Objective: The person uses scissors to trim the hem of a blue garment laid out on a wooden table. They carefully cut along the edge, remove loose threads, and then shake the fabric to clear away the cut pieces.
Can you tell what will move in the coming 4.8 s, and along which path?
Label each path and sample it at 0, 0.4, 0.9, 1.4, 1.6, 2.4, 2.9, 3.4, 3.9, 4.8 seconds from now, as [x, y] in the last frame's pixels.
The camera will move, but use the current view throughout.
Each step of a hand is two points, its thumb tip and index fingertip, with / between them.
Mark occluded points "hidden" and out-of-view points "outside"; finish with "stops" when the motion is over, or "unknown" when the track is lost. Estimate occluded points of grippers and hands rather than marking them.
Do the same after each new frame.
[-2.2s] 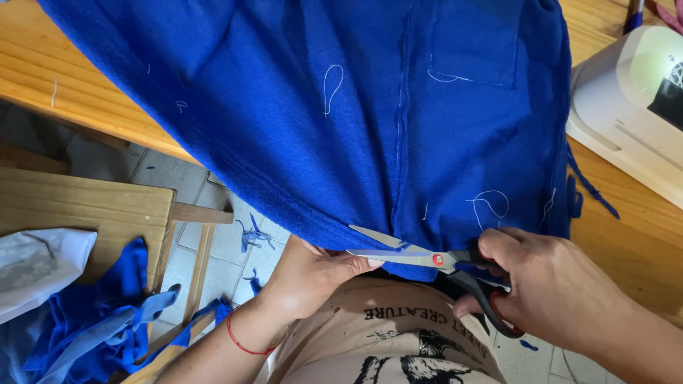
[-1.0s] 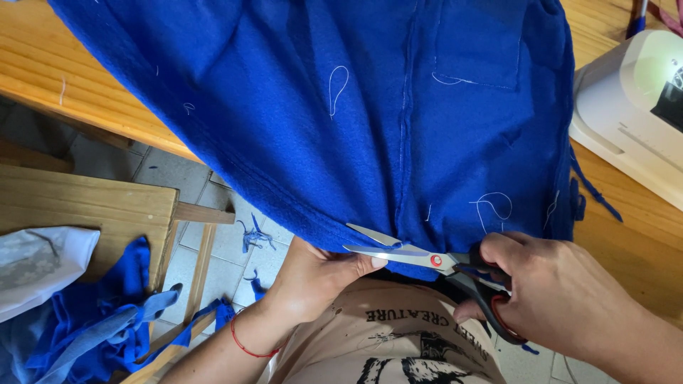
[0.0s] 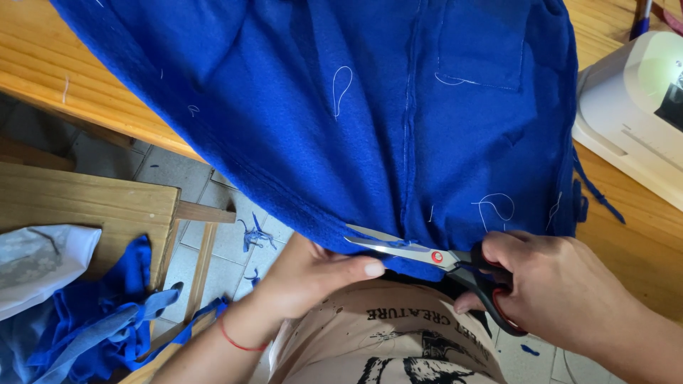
black and red handled scissors: [438, 257] [453, 263] [445, 260] [444, 260] [443, 260] [452, 259] [458, 265] [452, 264] [449, 261] [475, 53]
blue fleece garment: [364, 114] [368, 115] [369, 116] [370, 116] [371, 117] [372, 118] [376, 120] [379, 120] [379, 122] [358, 96]
left hand: [381, 267]/[388, 238] [364, 256]/[372, 256] [376, 260]/[381, 260] [387, 259]/[395, 242] [390, 261]/[394, 243] [379, 264]/[385, 229] [380, 266]/[389, 248] [388, 264]/[398, 241] [392, 263]/[403, 244] [255, 27]/outside
right hand: [456, 307]/[499, 275] [476, 306]/[509, 274] [464, 310]/[502, 270] [462, 314]/[502, 271] [461, 308]/[504, 272] [470, 304]/[511, 270] [474, 314]/[517, 272] [469, 307]/[512, 273] [466, 306]/[510, 272] [439, 111]/[494, 56]

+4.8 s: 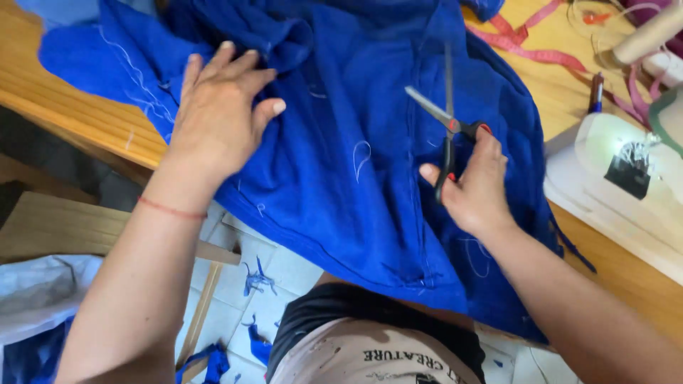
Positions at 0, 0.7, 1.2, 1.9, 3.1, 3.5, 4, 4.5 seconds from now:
black and red handled scissors: [452, 126] [451, 81] [486, 85] [508, 134] [429, 252] [423, 256] [422, 254] [428, 260]
blue fleece garment: [357, 155] [344, 143] [344, 132] [359, 159] [348, 153] [348, 154] [346, 154] [342, 155]
left hand: [282, 104]/[275, 72] [223, 89]/[199, 57] unknown
right hand: [425, 169]/[468, 129] [434, 116]/[461, 81] [461, 128]/[497, 85] [472, 184]/[500, 135] [463, 286]/[476, 241] [454, 291]/[472, 246] [450, 292]/[476, 254] [455, 297]/[484, 261]

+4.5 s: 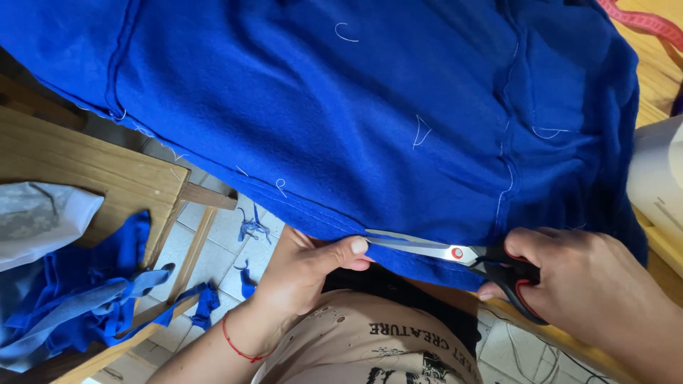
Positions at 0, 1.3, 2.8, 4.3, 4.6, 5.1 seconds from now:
black and red handled scissors: [457, 253] [439, 252] [433, 250] [439, 254] [439, 254] [432, 252]
blue fleece garment: [384, 119] [374, 121] [373, 121] stops
right hand: [482, 298]/[523, 266] [459, 292]/[507, 269] [450, 292]/[498, 269] [455, 306]/[496, 262] [454, 302]/[497, 261] [449, 293]/[492, 257]

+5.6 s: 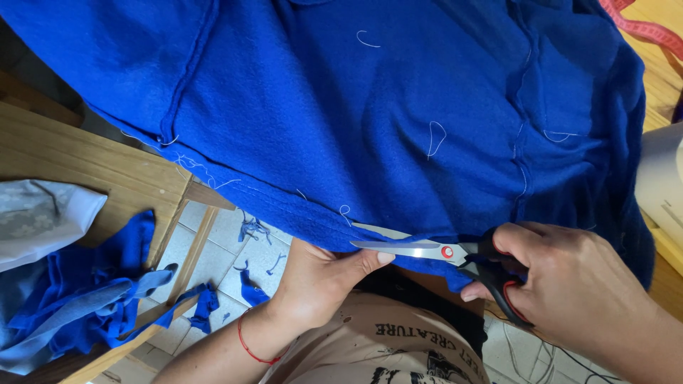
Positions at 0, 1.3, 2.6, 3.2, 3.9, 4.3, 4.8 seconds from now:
left hand: [391, 251]/[393, 235] [371, 250]/[376, 236] [374, 252]/[374, 253] [378, 247]/[383, 244] [380, 250]/[385, 239] [361, 250]/[364, 245] [369, 250]/[377, 239]

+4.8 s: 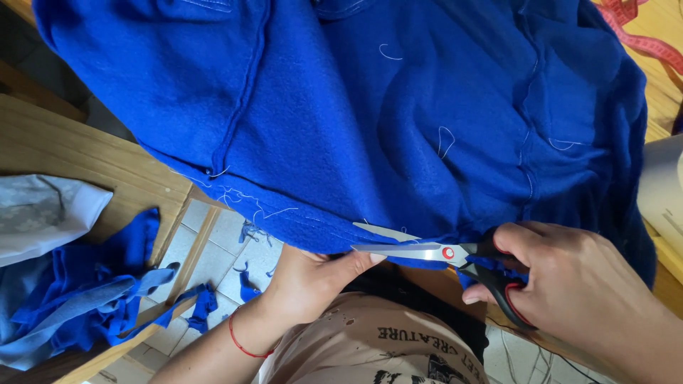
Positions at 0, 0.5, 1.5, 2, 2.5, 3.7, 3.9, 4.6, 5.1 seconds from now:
left hand: [380, 251]/[388, 240] [384, 248]/[393, 240] [375, 253]/[384, 242] [378, 252]/[389, 234] [383, 253]/[393, 241] [380, 259]/[388, 241] [363, 249]/[364, 234] [368, 249]/[372, 249] [373, 250]/[385, 239]
right hand: [466, 297]/[508, 264] [469, 299]/[510, 262] [476, 300]/[520, 264] [470, 294]/[519, 271] [465, 292]/[510, 264] [464, 290]/[512, 266] [475, 297]/[525, 270] [467, 287]/[512, 263] [461, 291]/[504, 255]

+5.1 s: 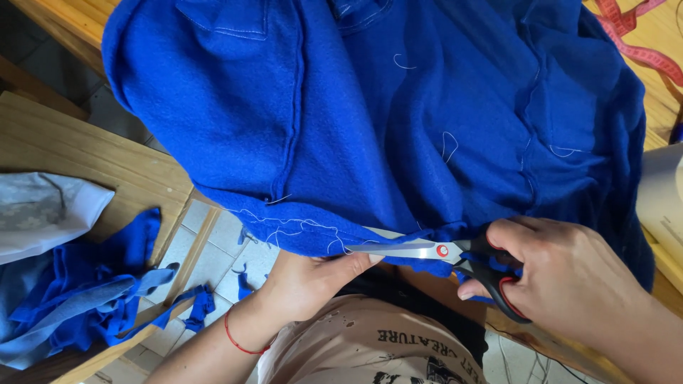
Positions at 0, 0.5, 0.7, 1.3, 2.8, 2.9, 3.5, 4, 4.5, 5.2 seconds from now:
black and red handled scissors: [442, 251] [436, 248] [438, 250] [451, 249] [438, 249] [436, 248] [450, 251] [458, 243] [437, 239] [435, 240]
left hand: [378, 252]/[389, 241] [386, 254]/[397, 245] [390, 254]/[399, 251] [365, 251]/[369, 249] [378, 260]/[389, 250] [381, 262]/[389, 256] [356, 253]/[352, 252] [360, 254]/[360, 252] [366, 260]/[379, 254] [371, 259]/[381, 251]
right hand: [463, 294]/[505, 259] [456, 296]/[498, 257] [458, 293]/[501, 261] [468, 289]/[512, 263] [460, 285]/[500, 254] [456, 289]/[496, 254] [469, 285]/[509, 256] [467, 283]/[510, 240] [455, 272]/[496, 235] [449, 281]/[492, 239]

